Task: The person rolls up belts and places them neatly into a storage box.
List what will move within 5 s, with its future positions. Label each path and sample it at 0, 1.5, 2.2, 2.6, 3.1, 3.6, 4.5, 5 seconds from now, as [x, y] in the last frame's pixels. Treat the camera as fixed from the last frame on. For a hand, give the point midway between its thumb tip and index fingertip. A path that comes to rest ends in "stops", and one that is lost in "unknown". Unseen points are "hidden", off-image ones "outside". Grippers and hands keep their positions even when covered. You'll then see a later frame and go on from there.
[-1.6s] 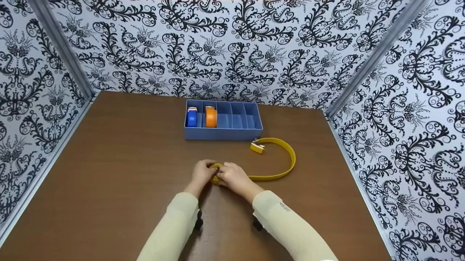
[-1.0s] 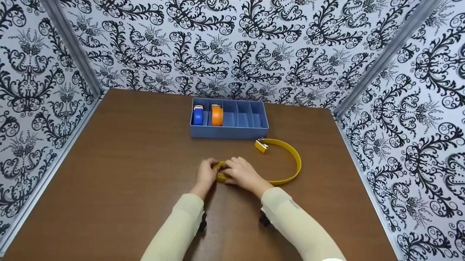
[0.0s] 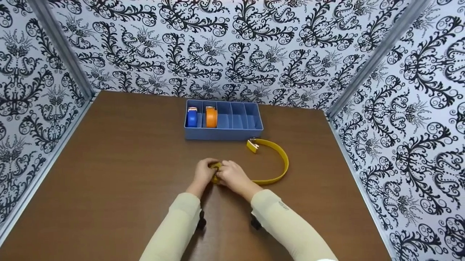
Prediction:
yellow belt: [217, 173] [213, 177] [217, 177] [219, 182] [214, 179] [215, 175] [218, 183] [214, 181]

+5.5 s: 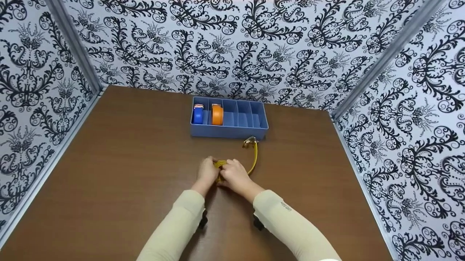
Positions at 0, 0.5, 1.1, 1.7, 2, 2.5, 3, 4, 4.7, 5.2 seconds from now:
yellow belt: [220, 170] [220, 176] [216, 179] [216, 171] [218, 173] [219, 179] stops

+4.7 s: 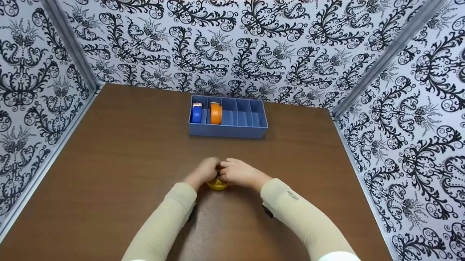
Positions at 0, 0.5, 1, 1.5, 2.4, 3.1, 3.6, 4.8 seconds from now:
yellow belt: [217, 183] [217, 179] [218, 174] [219, 180] [228, 161] [232, 162] [227, 149] [233, 113]
left hand: [219, 173] [221, 169] [216, 175] [219, 183] [225, 168] [231, 170] [228, 159] [212, 117]
right hand: [224, 182] [223, 185] [222, 184] [224, 187] [232, 152] [232, 152] [233, 158] [235, 121]

